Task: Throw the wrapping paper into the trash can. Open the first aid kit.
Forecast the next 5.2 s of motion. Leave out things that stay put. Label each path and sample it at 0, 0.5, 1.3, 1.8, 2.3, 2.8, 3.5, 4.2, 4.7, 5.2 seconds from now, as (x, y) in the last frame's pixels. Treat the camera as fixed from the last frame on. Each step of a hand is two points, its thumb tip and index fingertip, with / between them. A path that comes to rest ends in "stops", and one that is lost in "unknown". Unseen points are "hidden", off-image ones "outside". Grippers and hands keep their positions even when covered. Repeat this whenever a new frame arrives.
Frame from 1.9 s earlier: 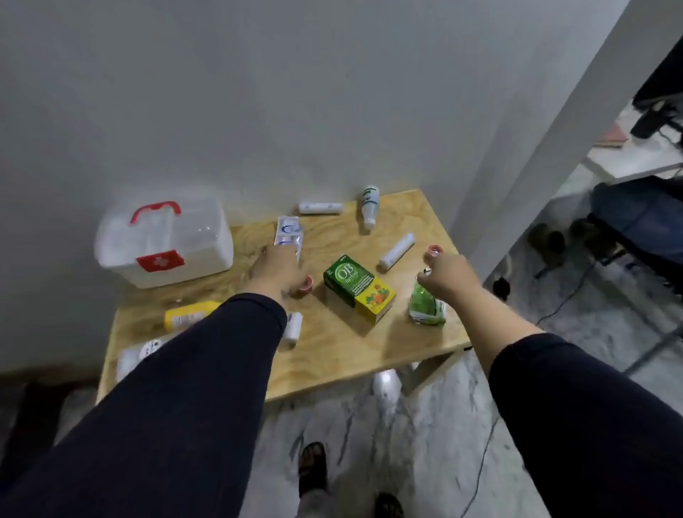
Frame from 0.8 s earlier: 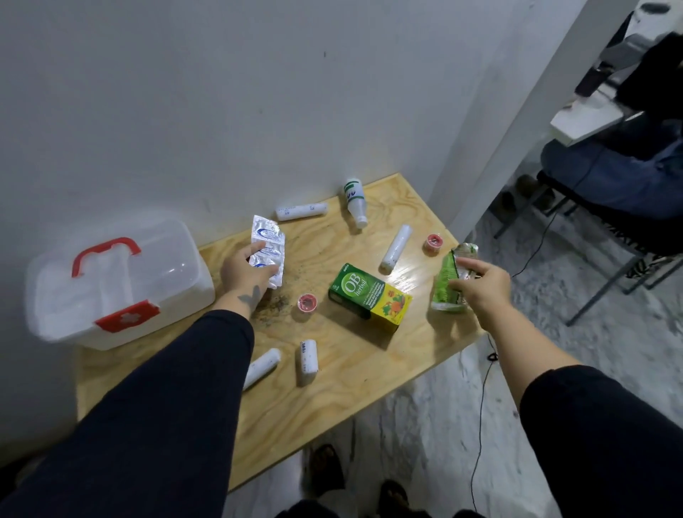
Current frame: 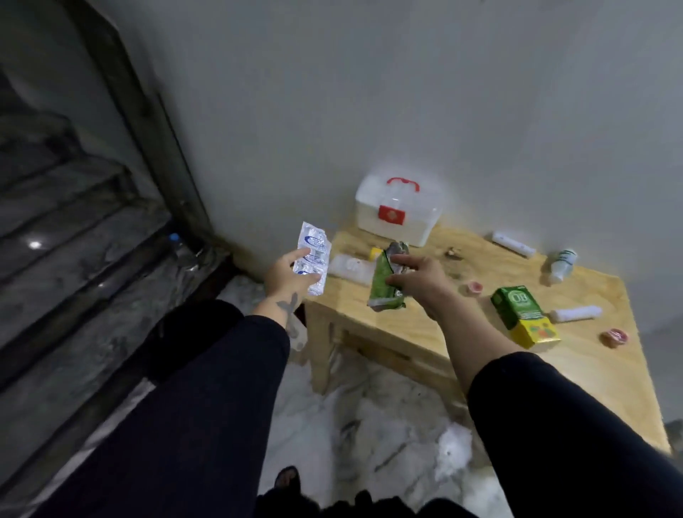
silver and blue wrapper: (313, 257) (130, 293) (167, 332) (170, 343) hidden hidden hidden hidden hidden hidden
green foil wrapper: (387, 277) (188, 283) (183, 338) hidden hidden hidden hidden hidden hidden hidden
left hand: (319, 278)/(309, 251) (144, 312)/(135, 289) (175, 340)/(168, 334) (174, 332)/(169, 325) (181, 264)/(190, 253) (296, 222)/(310, 210) (372, 209)/(388, 183) (373, 205)/(388, 183) (380, 190)/(393, 167) (390, 149)/(401, 136)
right hand: (387, 280)/(391, 258) (193, 289)/(198, 270) (185, 339)/(190, 329) (183, 331)/(189, 320) (202, 264)/(211, 250) (332, 235)/(346, 214) (386, 221)/(397, 191) (394, 222)/(397, 201) (399, 193)/(405, 174) (418, 206)/(445, 196)

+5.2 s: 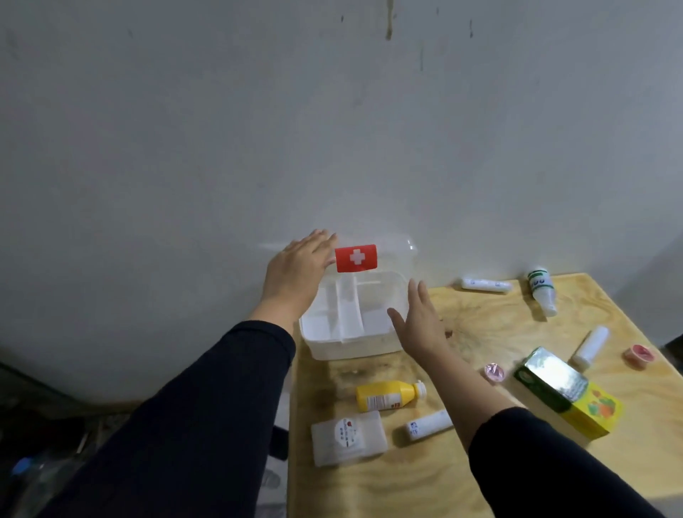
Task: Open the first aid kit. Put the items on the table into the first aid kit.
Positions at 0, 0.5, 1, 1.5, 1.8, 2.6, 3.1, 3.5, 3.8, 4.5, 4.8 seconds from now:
white first aid kit with red handle: (354, 304) (360, 311) (366, 315) stops
green and yellow medicine box: (569, 392) (569, 392) (569, 392) (569, 392) (569, 392) (551, 307) (411, 298) (380, 317) (372, 321) (377, 331) (377, 331)
left hand: (329, 255)/(332, 229) (330, 232)/(327, 214) (369, 251)/(372, 227) (504, 382)/(503, 367) (528, 386)/(526, 378) (479, 341)/(471, 327) (374, 340)/(336, 305) (369, 351)/(337, 311) (364, 350)/(333, 311) (360, 384)/(342, 350) (340, 461)/(324, 425)
right hand: (392, 307)/(415, 278) (395, 327)/(419, 296) (430, 332)/(439, 308) (599, 430)/(602, 406) (610, 447)/(620, 415) (577, 328)/(578, 299) (433, 298)/(423, 272) (394, 318)/(386, 298) (378, 327)/(368, 309) (393, 355)/(375, 336) (381, 437)/(362, 410)

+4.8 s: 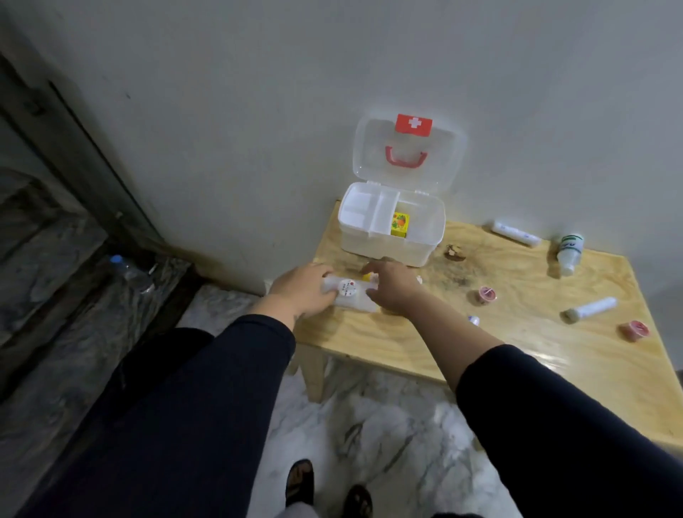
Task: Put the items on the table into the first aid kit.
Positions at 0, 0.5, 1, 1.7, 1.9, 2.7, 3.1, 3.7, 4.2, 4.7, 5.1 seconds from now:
clear plastic case with round label: (350, 293) (343, 295) (347, 271) (423, 214) (408, 214) (395, 217) stops
white bottle with green label: (570, 253) (570, 253) (570, 253) (570, 253) (570, 253) (570, 253) (570, 253) (570, 253) (570, 253) (576, 248) (597, 239)
left hand: (336, 288)/(332, 268) (307, 322)/(301, 296) (317, 272)/(315, 254) (376, 224)/(353, 182) (379, 230)/(352, 187) (374, 230)/(347, 190) (382, 225)/(360, 191) (466, 260)/(466, 229) (528, 251)/(527, 242) (530, 253)/(527, 249) (538, 243)/(535, 235)
right hand: (372, 289)/(364, 271) (350, 317)/(354, 298) (355, 293)/(360, 267) (442, 222)/(435, 203) (421, 221)/(416, 204) (392, 217)/(393, 207) (412, 211)/(410, 200) (529, 280)/(531, 268) (582, 269)/(587, 257) (578, 268)/(585, 258) (604, 227)/(611, 214)

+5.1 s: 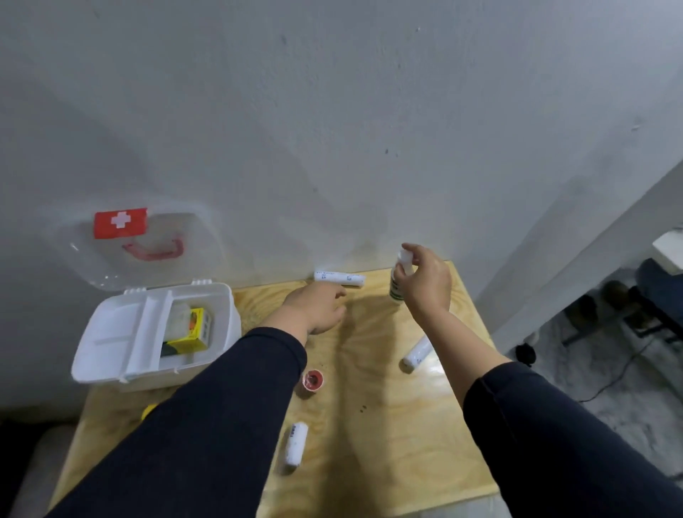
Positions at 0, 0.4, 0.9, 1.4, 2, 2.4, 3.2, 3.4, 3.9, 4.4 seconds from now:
white bottle with green label: (400, 276) (287, 266) (205, 295) (211, 313) (211, 303) stops
yellow bottle with white cap: (150, 410) (150, 410) (150, 410) (150, 410) (150, 410) (175, 419) (193, 332) (203, 330) (207, 325) (207, 325)
left hand: (344, 302)/(345, 286) (247, 304)/(247, 277) (179, 351)/(154, 324) (176, 350)/(155, 314) (143, 380)/(137, 343) (150, 383)/(139, 344) (158, 393)/(139, 345) (162, 394)/(139, 344) (154, 373)/(144, 340) (286, 322)/(291, 310)
right hand: (400, 262)/(405, 244) (282, 246)/(287, 224) (191, 279)/(195, 257) (204, 308)/(203, 281) (214, 412)/(210, 392) (212, 418)/(207, 398) (193, 310)/(193, 288) (204, 317)/(202, 295) (218, 323)/(218, 301) (360, 339)/(353, 318)

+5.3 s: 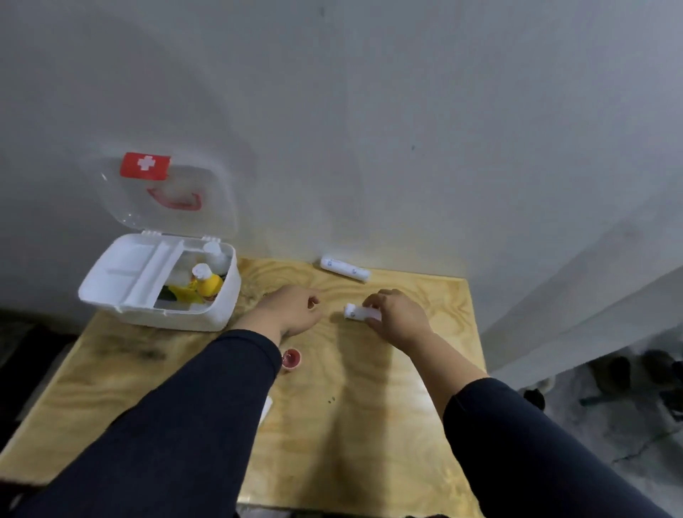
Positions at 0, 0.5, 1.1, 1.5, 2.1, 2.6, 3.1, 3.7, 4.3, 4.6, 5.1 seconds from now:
long white bandage roll: (345, 269) (338, 265) (330, 274) (285, 227) (153, 246) (163, 266) (172, 278) stops
long white bandage roll: (365, 313) (334, 287) (330, 285) (283, 244) (146, 270) (157, 281) (171, 291) (173, 292) stops
long white bandage roll: (212, 390) (212, 390) (212, 390) (212, 390) (212, 390) (212, 390) (212, 390) (212, 390) (212, 390) (212, 390) (194, 392)
short white bandage roll: (265, 408) (265, 408) (265, 408) (265, 408) (265, 408) (265, 408) (265, 408) (265, 408) (259, 411) (246, 377) hidden
left hand: (323, 307)/(319, 300) (310, 297)/(307, 291) (301, 297)/(302, 293) (235, 248)/(243, 239) (131, 297)/(126, 261) (130, 297)/(125, 267) (134, 300)/(132, 271) (195, 293)/(215, 286) (174, 401)/(191, 384) (142, 432)/(161, 407) (116, 416)/(134, 394)
right hand: (367, 315)/(365, 304) (329, 290)/(333, 265) (328, 289)/(333, 258) (269, 239)/(275, 195) (131, 265)/(140, 216) (147, 293)/(147, 252) (148, 301)/(164, 268) (232, 311)/(233, 295) (245, 404)/(265, 383) (247, 393)/(234, 371) (195, 391)/(171, 387)

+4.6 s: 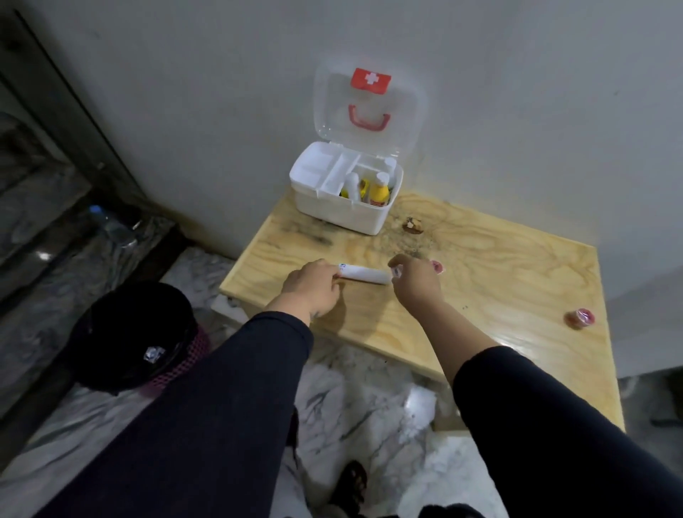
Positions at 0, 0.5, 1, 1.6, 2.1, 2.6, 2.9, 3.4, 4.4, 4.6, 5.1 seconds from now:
long white bandage roll: (364, 273) (351, 275) (344, 220) (349, 178) (344, 176) (339, 174) (335, 173) (335, 173) (335, 173) (335, 173) hidden
short white bandage roll: (396, 272) hidden hidden hidden (318, 177) (309, 178) (304, 179) (304, 179) (304, 179) (304, 179) hidden
small red tape roll: (435, 267) (435, 267) (435, 267) (435, 267) (435, 267) (435, 267) (435, 267) hidden hidden hidden (396, 156)
left hand: (336, 281)/(341, 271) (317, 265)/(321, 258) (303, 212)/(311, 191) (318, 188)/(305, 144) (319, 190)/(311, 160) (356, 164)/(365, 155) (419, 206)/(434, 201) (492, 257)/(495, 251) (407, 257)/(403, 256) (409, 250)/(404, 248) (363, 167)/(367, 154)
right hand: (405, 279)/(392, 263) (363, 269)/(342, 263) (333, 216)/(332, 207) (342, 156)/(358, 147) (310, 170)/(316, 149) (373, 177)/(378, 171) (458, 241)/(474, 233) (584, 301)/(572, 289) (436, 264)/(423, 256) (441, 256)/(424, 247) (397, 156)/(389, 147)

